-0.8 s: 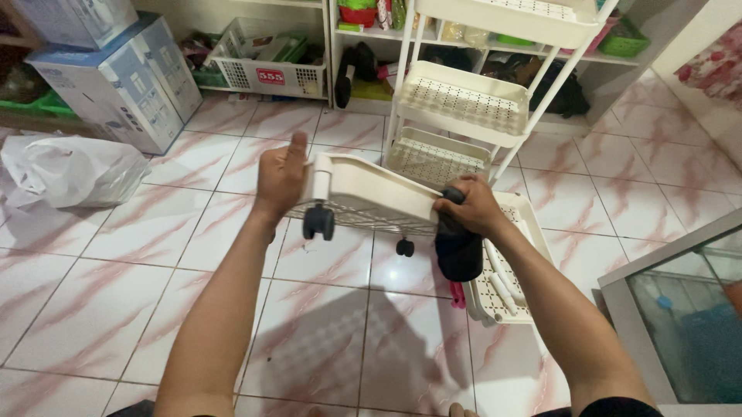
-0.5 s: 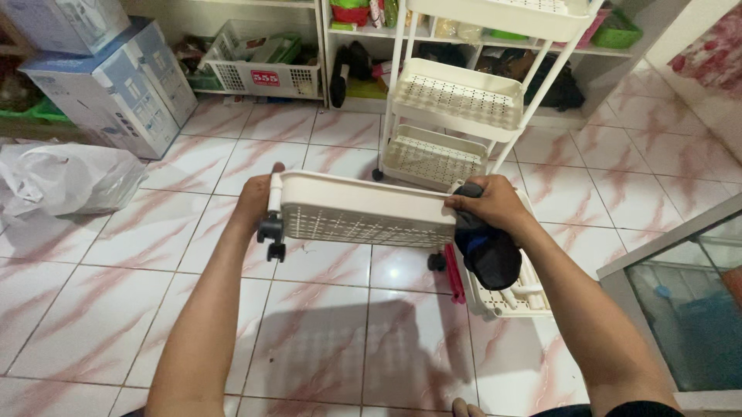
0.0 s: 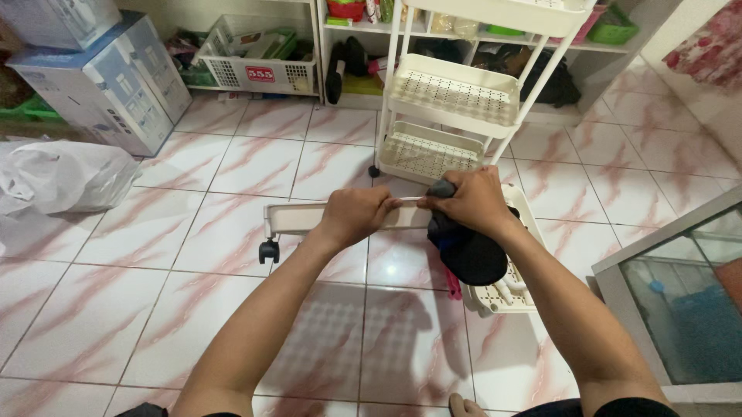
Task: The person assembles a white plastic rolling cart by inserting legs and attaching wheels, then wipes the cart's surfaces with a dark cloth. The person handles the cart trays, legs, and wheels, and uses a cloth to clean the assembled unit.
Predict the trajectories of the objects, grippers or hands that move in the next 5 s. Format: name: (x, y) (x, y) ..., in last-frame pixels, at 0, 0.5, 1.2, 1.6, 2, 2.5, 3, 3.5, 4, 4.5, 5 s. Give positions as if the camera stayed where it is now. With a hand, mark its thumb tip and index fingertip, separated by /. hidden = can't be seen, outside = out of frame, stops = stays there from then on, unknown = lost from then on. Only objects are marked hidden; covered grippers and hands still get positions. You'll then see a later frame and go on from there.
white plastic cart tray with black wheels: (365, 217) (371, 226) (387, 223) (386, 229) (382, 225) (383, 203) (393, 204) (399, 212) (389, 188) (396, 194) (402, 197)
dark cloth: (468, 246) (452, 209) (408, 250) (436, 177) (424, 217) (383, 270) (397, 288) (421, 220) (433, 229) (445, 215) (422, 226)
left hand: (401, 200)/(382, 206) (390, 192)/(387, 200) (384, 188)/(396, 197) (389, 189)/(389, 198) (387, 184)/(385, 195) (361, 163)/(374, 182) (349, 163)/(362, 185) (357, 162)/(380, 185) (324, 152)/(358, 178) (335, 159)/(368, 184) (343, 163)/(374, 188)
right hand: (421, 204)/(447, 197) (444, 184)/(444, 161) (392, 258)/(370, 248) (436, 183)/(424, 165) (433, 185)/(424, 160) (389, 242)/(372, 227) (391, 264)/(372, 249) (415, 201)/(408, 168) (436, 196)/(435, 168) (440, 181)/(446, 153) (420, 196)/(417, 166)

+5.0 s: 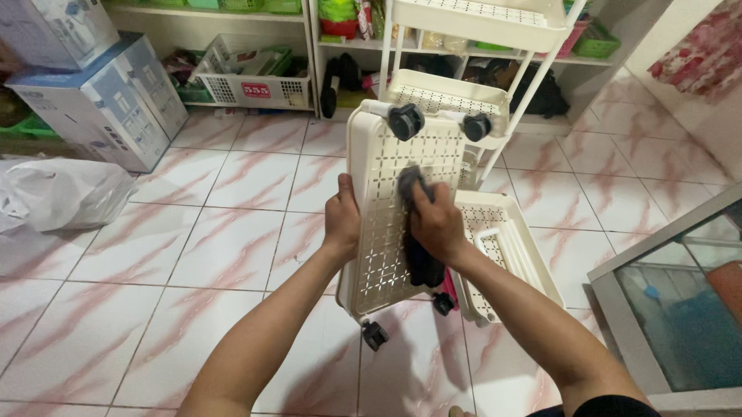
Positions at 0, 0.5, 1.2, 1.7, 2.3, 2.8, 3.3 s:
white plastic cart tray with black wheels: (401, 208) (403, 206) (368, 251) (378, 276) (373, 282) (382, 277) (382, 277)
dark cloth: (420, 237) (394, 252) (448, 275) (440, 302) (513, 374) (511, 363) (511, 363)
left hand: (342, 176)/(373, 200) (342, 172)/(368, 200) (400, 238)/(390, 226) (416, 261)/(410, 253) (414, 278)/(408, 271) (453, 253)/(444, 257) (461, 257)/(458, 267)
right hand: (418, 207)/(414, 178) (386, 251)/(376, 233) (450, 242)/(440, 227) (455, 275)/(459, 261) (518, 347)/(502, 333) (560, 293)/(567, 288) (537, 295)/(539, 287)

